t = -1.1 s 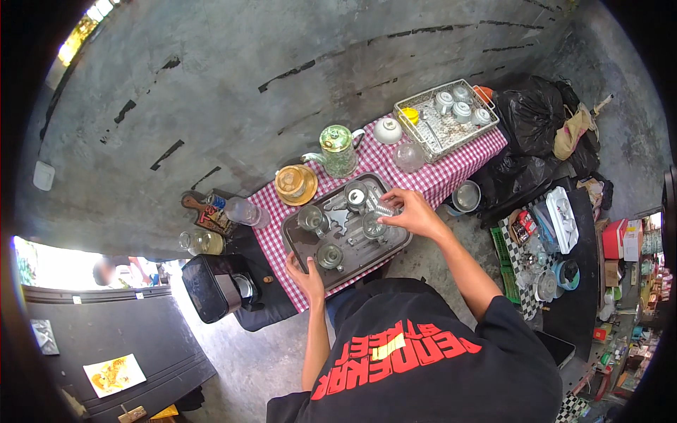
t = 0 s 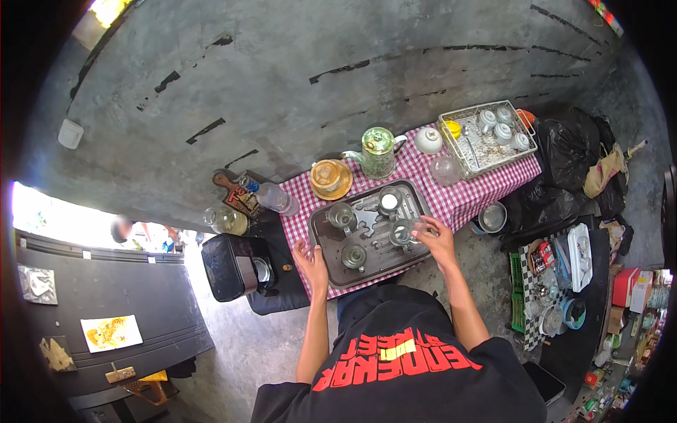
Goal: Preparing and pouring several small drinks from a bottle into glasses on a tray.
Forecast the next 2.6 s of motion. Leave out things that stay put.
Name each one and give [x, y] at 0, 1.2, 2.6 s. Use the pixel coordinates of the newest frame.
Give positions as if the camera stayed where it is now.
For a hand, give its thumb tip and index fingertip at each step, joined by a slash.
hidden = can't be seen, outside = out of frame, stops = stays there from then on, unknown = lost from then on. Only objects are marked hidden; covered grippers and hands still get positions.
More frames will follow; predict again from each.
small clear drinking glass: [422, 228] [435, 243] [441, 238]
frosted bottle with blue neck label: [272, 197] [273, 198] [226, 203]
left hand: [317, 246]/[300, 239] [292, 199]/[263, 198] [260, 213]/[228, 187]
right hand: [413, 234]/[420, 218] [425, 244]/[445, 230] [431, 244]/[456, 228]

